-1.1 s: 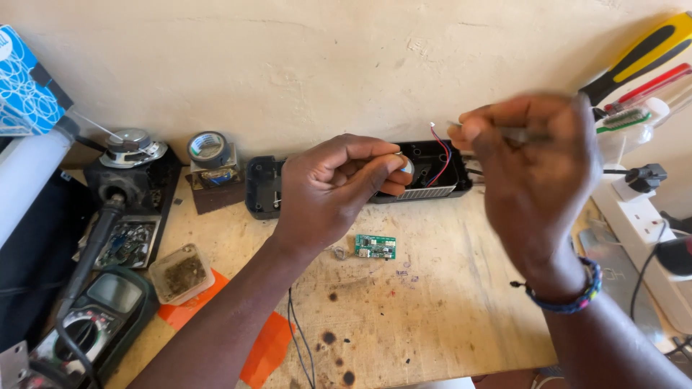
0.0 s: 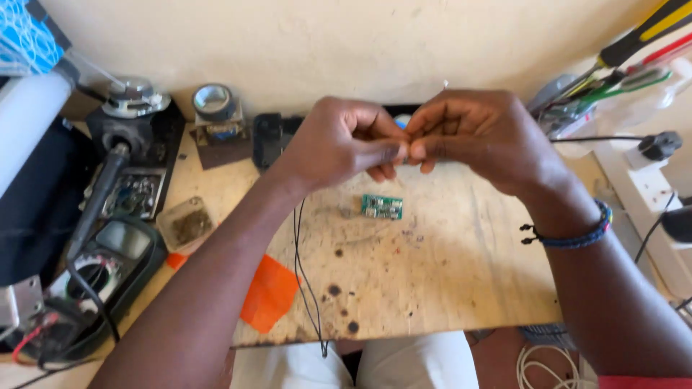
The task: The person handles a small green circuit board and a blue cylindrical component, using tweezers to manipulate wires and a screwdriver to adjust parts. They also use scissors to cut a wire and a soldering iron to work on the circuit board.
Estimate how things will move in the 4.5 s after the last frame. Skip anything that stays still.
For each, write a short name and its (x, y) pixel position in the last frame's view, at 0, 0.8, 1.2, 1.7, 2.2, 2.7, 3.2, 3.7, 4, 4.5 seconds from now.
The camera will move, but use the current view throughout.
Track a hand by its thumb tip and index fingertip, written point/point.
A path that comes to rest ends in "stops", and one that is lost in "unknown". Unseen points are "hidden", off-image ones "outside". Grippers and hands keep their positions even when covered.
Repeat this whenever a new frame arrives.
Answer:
small green circuit board: (382, 207) (384, 211) (367, 193) (359, 200) (361, 201) (365, 203) (363, 203) (363, 203) (363, 203) hidden
small coil of solder wire: (348, 214) (348, 214) (348, 214) (348, 214) (348, 214) (348, 214) (348, 227) (349, 239) (352, 243) (378, 230)
left hand: (408, 150)/(404, 152) (385, 227)/(387, 202) (361, 188)/(362, 190) (355, 179)/(362, 190) (363, 175)/(368, 183) (357, 198)/(359, 206) (325, 227)/(322, 229) (338, 236)/(335, 233) (343, 243)/(339, 244) (371, 230)/(368, 229)
right hand: (414, 154)/(407, 136) (397, 185)/(393, 187) (387, 199)/(383, 203) (398, 192)/(387, 194) (390, 207)/(384, 205) (397, 201)/(397, 203) (388, 209)/(387, 210) (388, 217)/(385, 215) (391, 216)/(391, 214) (331, 143)/(337, 143)

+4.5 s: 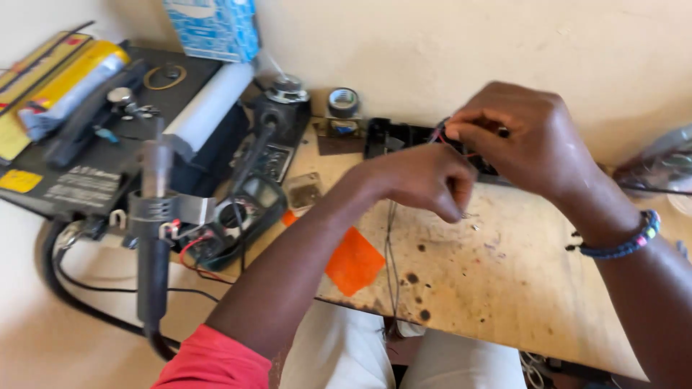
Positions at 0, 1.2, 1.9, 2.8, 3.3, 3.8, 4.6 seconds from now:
black soldering iron: (255, 151) (355, 63) (359, 93) (363, 85) (368, 90) (365, 87) (365, 93)
small coil of solder wire: (465, 217) (488, 230) (478, 237) hidden hidden hidden hidden
left hand: (455, 218)/(454, 215) (480, 228)/(501, 229) (473, 238)/(482, 238) (481, 244)/(484, 239) (479, 241)/(463, 240) (470, 243)/(469, 241) (472, 246)/(469, 245)
right hand: (445, 127)/(449, 129) (339, 55)/(340, 60) (335, 122)/(329, 111) (348, 105)/(341, 93) (349, 114)/(344, 105) (354, 113)/(341, 101) (352, 113)/(334, 110)

